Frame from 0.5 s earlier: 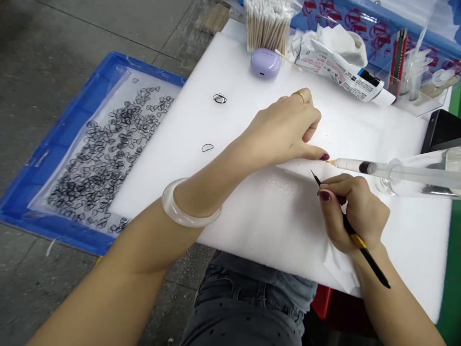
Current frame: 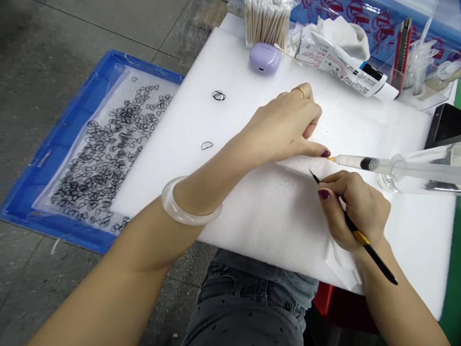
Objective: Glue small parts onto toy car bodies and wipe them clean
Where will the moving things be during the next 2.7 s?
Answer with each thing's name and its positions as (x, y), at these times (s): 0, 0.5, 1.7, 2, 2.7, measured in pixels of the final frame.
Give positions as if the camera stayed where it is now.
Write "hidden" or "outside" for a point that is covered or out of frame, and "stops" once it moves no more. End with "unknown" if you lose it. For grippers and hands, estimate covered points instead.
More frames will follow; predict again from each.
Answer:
black and yellow craft knife: (353, 228) (359, 229) (354, 227) (371, 232) (359, 230)

